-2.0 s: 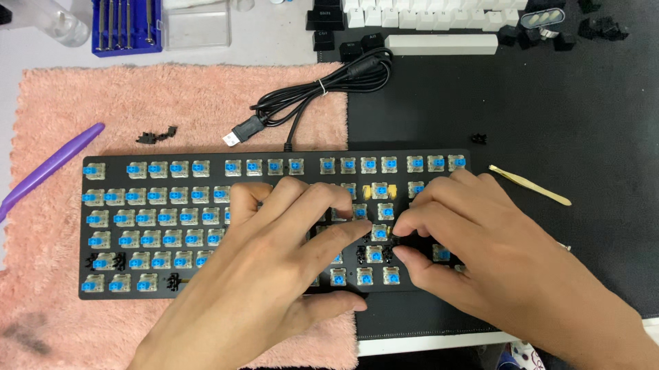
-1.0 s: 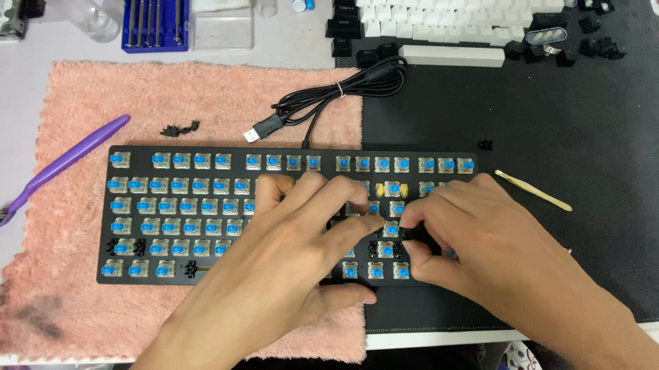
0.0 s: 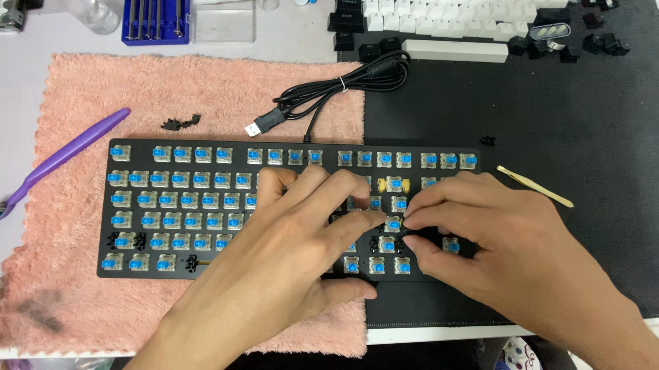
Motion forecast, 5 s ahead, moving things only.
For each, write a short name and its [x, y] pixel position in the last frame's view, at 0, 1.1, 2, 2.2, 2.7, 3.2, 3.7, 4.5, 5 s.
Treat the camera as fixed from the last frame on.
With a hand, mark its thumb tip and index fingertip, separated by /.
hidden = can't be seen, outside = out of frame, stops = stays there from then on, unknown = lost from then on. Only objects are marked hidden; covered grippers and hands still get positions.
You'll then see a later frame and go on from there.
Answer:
right hand: [412, 243]/[410, 229] [417, 245]/[406, 228] [417, 233]/[418, 210] [415, 240]/[415, 220] [416, 240]/[411, 231] [412, 239]/[402, 229] [410, 239]/[395, 228] [443, 220]/[434, 212] [491, 235]/[480, 227]

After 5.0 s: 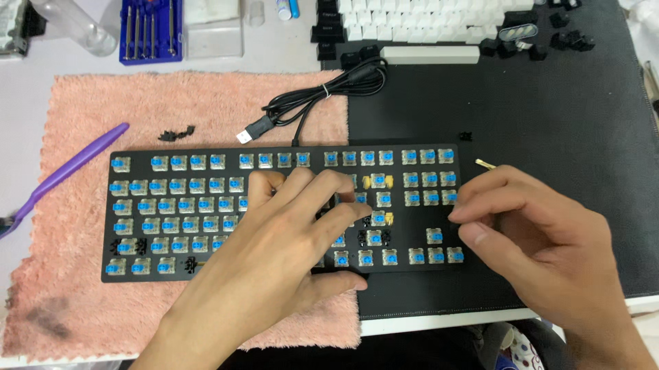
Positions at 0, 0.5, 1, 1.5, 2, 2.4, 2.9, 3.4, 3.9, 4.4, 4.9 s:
small black plastic key stabilizer: hidden [448, 248] [436, 315] [413, 351] outside [378, 362] [351, 297] outside outside outside outside
small silver precision screwdriver: hidden hidden [547, 250] [547, 250] [547, 250] [547, 250] [520, 223] [620, 205] outside outside outside
left hand: [359, 284]/[363, 213] [395, 304]/[391, 220] [439, 347]/[434, 286] outside/[428, 354] outside/[398, 321] outside/[383, 369] [347, 305]/[343, 298] outside outside outside outside
right hand: [466, 224]/[455, 218] [465, 260]/[468, 242] [449, 319]/[488, 332] [436, 345]/[438, 344] outside/[385, 358] [407, 351]/[392, 352] [529, 238]/[533, 232] [621, 213]/[611, 203] outside outside outside

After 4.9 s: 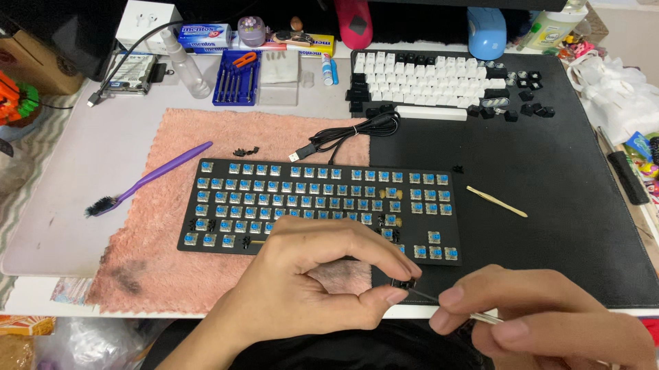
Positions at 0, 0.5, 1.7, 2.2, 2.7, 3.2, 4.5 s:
small black plastic key stabilizer: [404, 284] [399, 279] [408, 267] [409, 268] [407, 264] [399, 252] [403, 224]
small silver precision screwdriver: [482, 318] [471, 300] [461, 287] [460, 285] [444, 281] [470, 262] [495, 209]
left hand: [405, 297]/[403, 277] [400, 290]/[401, 274] [405, 279]/[411, 261] [402, 277]/[408, 262] [394, 274]/[404, 255] [392, 261]/[398, 242] [395, 234]/[398, 223]
right hand: [520, 367]/[496, 339] [470, 301]/[494, 309] [461, 289]/[468, 297] [466, 290]/[482, 296] [444, 284]/[445, 294] [471, 264]/[495, 265] [489, 224]/[496, 220]

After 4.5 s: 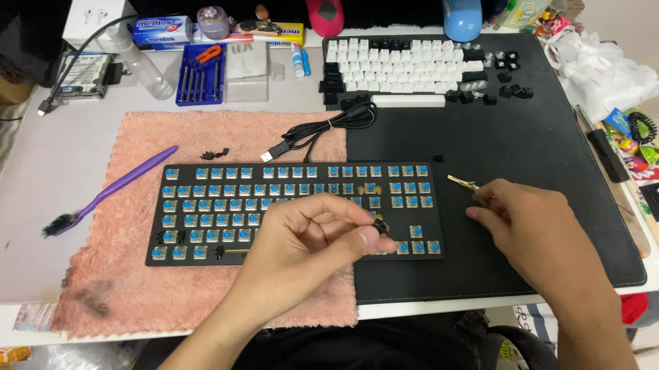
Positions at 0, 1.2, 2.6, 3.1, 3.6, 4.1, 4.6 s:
small black plastic key stabilizer: [380, 226] [403, 278] [398, 266] [411, 218] [393, 207] [386, 212] [382, 213]
small silver precision screwdriver: [478, 198] [469, 209] stops
left hand: [372, 237]/[375, 226] [395, 278]/[390, 269] [389, 273]/[385, 264] [370, 232]/[371, 215] [365, 270]/[362, 201] [364, 263]/[361, 206] [363, 264]/[359, 204]
right hand: [473, 213]/[480, 208] [426, 296]/[419, 278] [420, 299]/[407, 276] [418, 220]/[424, 224] [402, 212]/[400, 205] [390, 211]/[392, 209] [386, 216]/[388, 212]

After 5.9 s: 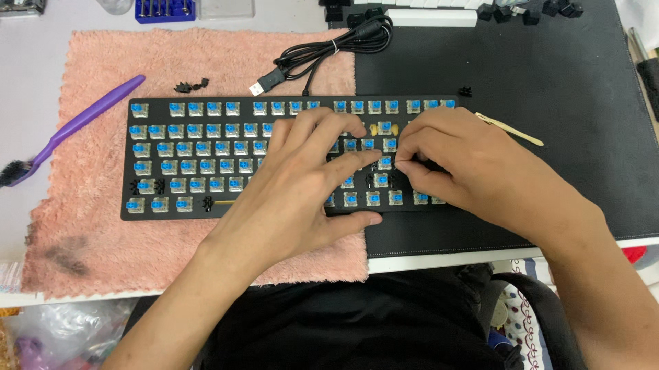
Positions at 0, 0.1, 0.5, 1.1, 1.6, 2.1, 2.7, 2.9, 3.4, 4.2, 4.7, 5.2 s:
gold metal tweezers: [510, 128] [510, 128] [510, 128] [510, 128] [511, 127] [512, 126] [468, 161] [439, 164] [431, 160] [434, 158] stops
left hand: [377, 222]/[380, 152] [375, 222]/[379, 152] [377, 223]/[378, 155] [377, 224]/[381, 154] [376, 223]/[380, 153] [380, 218]/[385, 147] [395, 220]/[404, 141] [396, 216]/[403, 147] [394, 218]/[401, 147] [393, 219]/[401, 147] [397, 215]/[404, 148] [397, 214]/[400, 148]
right hand: [405, 172]/[408, 168] [403, 173]/[407, 167] [401, 172]/[406, 166] [412, 167]/[408, 160] [433, 167]/[418, 147] [517, 130]/[521, 111] [470, 168]/[463, 150] [447, 172]/[443, 158] [435, 168]/[437, 154] [436, 163]/[437, 154] [432, 161]/[433, 156] [438, 157]/[442, 155]

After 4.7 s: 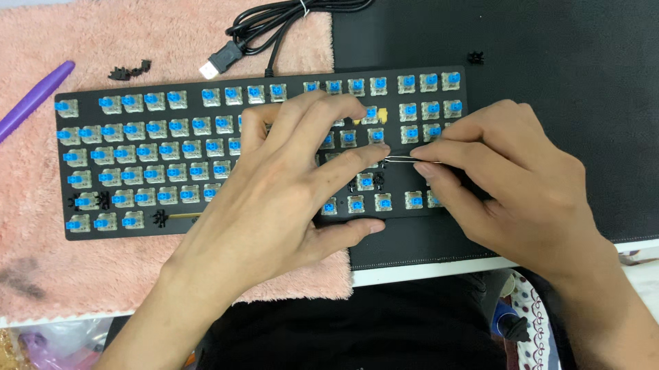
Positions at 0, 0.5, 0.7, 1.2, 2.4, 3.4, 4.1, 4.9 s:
small silver precision screwdriver: [524, 130] [524, 130] [524, 130] [524, 130] [524, 130] [516, 133] [466, 168] [441, 157]
gold metal tweezers: [419, 159] [423, 159] [425, 157] [577, 116] [563, 116] stops
left hand: [379, 228]/[385, 148] [378, 226]/[379, 147] [379, 225]/[381, 143] [376, 226]/[378, 151] [380, 145]/[396, 96] [385, 154]/[414, 75] [379, 156]/[412, 74] [376, 158]/[408, 74]
right hand: [422, 159]/[424, 154] [431, 154]/[435, 153] [432, 159]/[434, 148] [568, 116]/[567, 106] [392, 194]/[387, 181] [521, 156]/[521, 138] [450, 183]/[443, 173] [421, 172]/[404, 160]

